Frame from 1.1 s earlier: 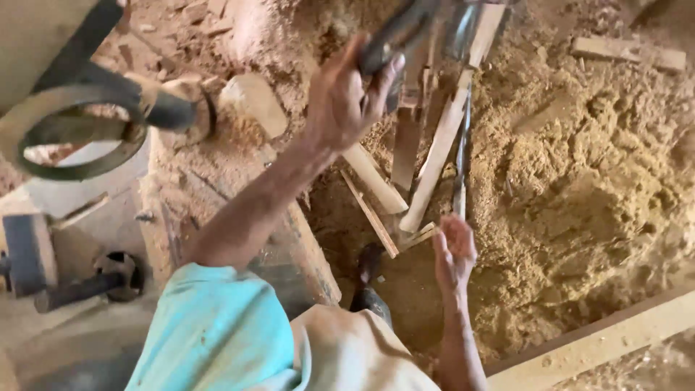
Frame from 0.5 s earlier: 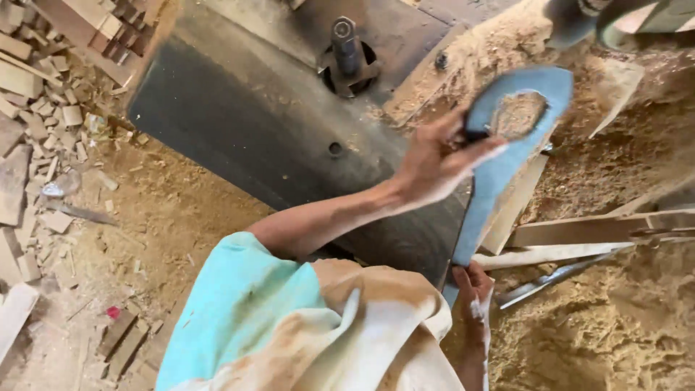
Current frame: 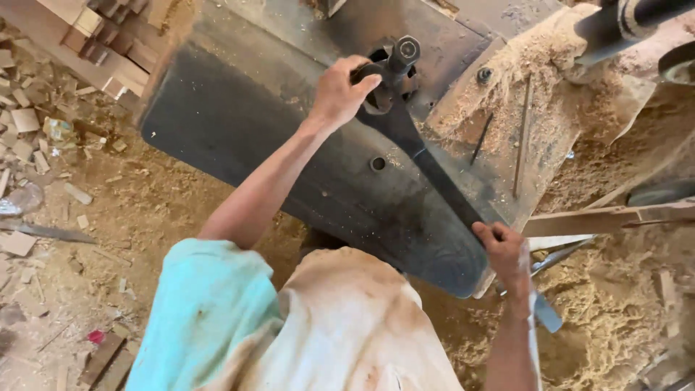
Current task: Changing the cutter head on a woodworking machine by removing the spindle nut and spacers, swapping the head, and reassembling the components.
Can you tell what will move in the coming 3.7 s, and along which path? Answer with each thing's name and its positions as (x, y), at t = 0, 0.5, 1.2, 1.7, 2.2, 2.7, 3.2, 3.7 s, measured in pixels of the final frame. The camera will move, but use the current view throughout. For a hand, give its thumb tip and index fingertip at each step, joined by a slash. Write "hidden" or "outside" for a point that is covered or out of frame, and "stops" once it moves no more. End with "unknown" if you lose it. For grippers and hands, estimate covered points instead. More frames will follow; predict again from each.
long black ring spanner: (450, 193) (516, 123) (499, 143) (469, 131) (470, 166) (458, 201) (436, 211) (425, 221)
left hand: (377, 73)/(375, 66) (399, 39)/(396, 39) (392, 33)/(391, 36) (496, 162)/(501, 155) (508, 230)/(500, 221) (495, 288)/(494, 272) (453, 300)/(461, 288) (427, 312)/(441, 297)
right hand: (477, 222)/(492, 246) (543, 132)/(568, 154) (523, 162)/(535, 187) (500, 170)/(511, 194) (514, 293)/(518, 324) (477, 304)/(480, 330) (434, 317)/(433, 345) (413, 321)/(411, 349)

